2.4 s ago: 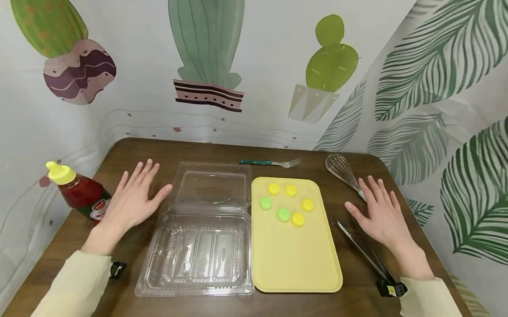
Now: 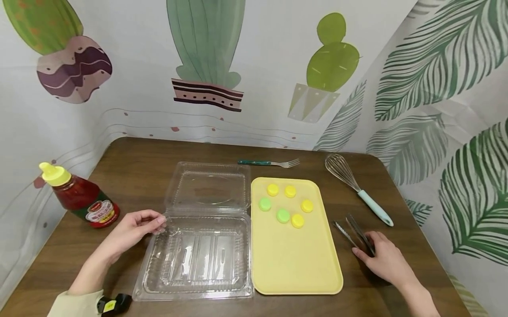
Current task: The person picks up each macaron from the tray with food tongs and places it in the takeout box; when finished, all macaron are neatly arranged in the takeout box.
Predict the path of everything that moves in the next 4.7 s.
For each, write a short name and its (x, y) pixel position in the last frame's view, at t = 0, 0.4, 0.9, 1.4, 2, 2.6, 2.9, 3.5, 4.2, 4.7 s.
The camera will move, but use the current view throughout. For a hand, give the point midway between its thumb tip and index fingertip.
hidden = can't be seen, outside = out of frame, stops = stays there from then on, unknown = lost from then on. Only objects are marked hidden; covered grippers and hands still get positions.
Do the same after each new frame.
metal food tongs: (362, 245) (363, 240) (367, 224) (355, 215) (340, 215) (331, 214) (331, 214) (331, 214) (324, 207) (310, 203)
yellow macaron: (307, 206) (307, 206) (307, 206) (307, 206) (307, 206) (307, 206) (307, 205) (308, 205) (300, 198) (285, 194)
right hand: (361, 243) (363, 237) (364, 221) (354, 215) (339, 218) (331, 217) (331, 217) (331, 217) (324, 213) (310, 210)

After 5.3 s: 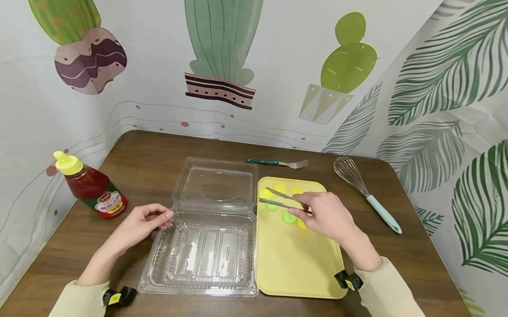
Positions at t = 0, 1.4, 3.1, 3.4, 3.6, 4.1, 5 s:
metal food tongs: (294, 203) (225, 224) (212, 233) (213, 232) (215, 229) (228, 220) (284, 199)
yellow macaron: (265, 195) (200, 223) (189, 234) stops
right hand: (293, 210) (228, 228) (216, 239) (216, 238) (218, 237) (231, 224) (279, 202)

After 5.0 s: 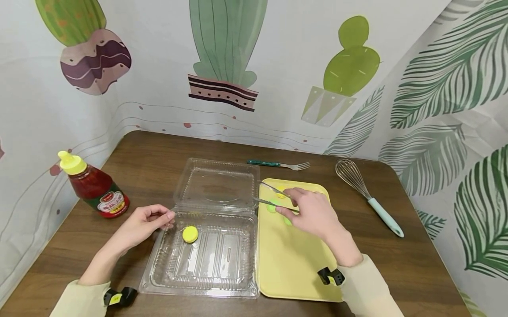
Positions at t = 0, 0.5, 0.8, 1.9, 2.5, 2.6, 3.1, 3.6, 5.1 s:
metal food tongs: (286, 201) (305, 196) (313, 198) (319, 202) (319, 202) (319, 202) (320, 200) (314, 198) (274, 206)
yellow macaron: (299, 194) (299, 194) (299, 194) (299, 194) (300, 193) (300, 193) (301, 191) (293, 189) (247, 200)
right hand: (281, 204) (304, 201) (313, 202) (321, 208) (321, 207) (321, 207) (322, 205) (316, 205) (276, 213)

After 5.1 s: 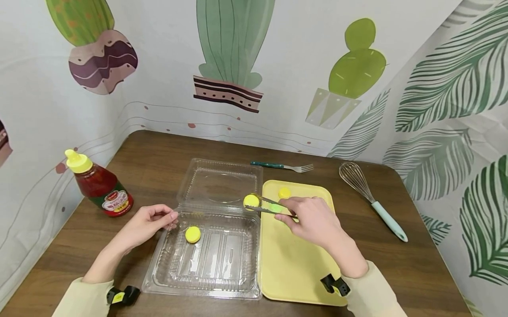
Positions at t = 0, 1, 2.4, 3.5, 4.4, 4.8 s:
metal food tongs: (277, 208) (239, 229) (214, 256) (212, 256) (213, 255) (218, 249)
yellow macaron: (251, 202) (213, 227) (189, 259) stops
right hand: (279, 215) (242, 231) (222, 262) (220, 263) (217, 261) (221, 255)

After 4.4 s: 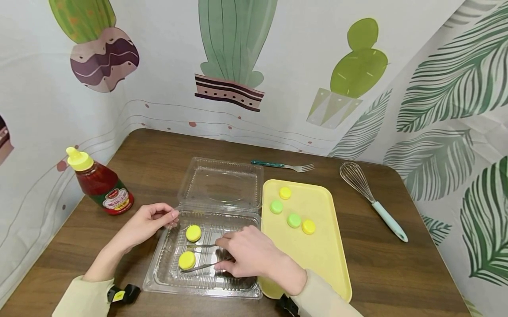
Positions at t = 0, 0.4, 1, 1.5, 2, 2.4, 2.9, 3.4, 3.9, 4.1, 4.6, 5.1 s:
metal food tongs: (214, 254) (219, 248) (235, 233) (252, 216) (285, 198) (296, 190) (305, 192) stops
right hand: (218, 260) (222, 254) (236, 235) (255, 219) (281, 202) (294, 193) (303, 194) (306, 199) stops

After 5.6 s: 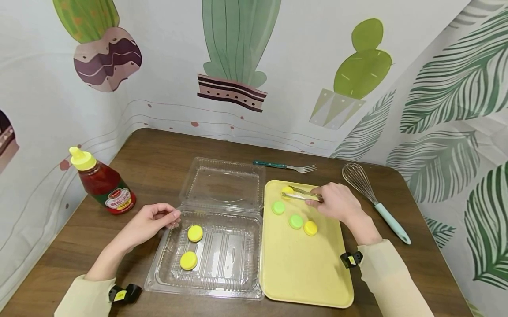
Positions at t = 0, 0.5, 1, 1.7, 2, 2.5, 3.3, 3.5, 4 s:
metal food tongs: (309, 195) (307, 193) (299, 193) (281, 202) (272, 210) (256, 225) (246, 233) stops
yellow macaron: (287, 190) (285, 188) (274, 188) (254, 200) (246, 208) (231, 224) (221, 235) stops
right hand: (310, 200) (313, 202) (300, 199) (288, 211) (277, 216) (261, 229) (253, 240) (251, 241) (247, 240)

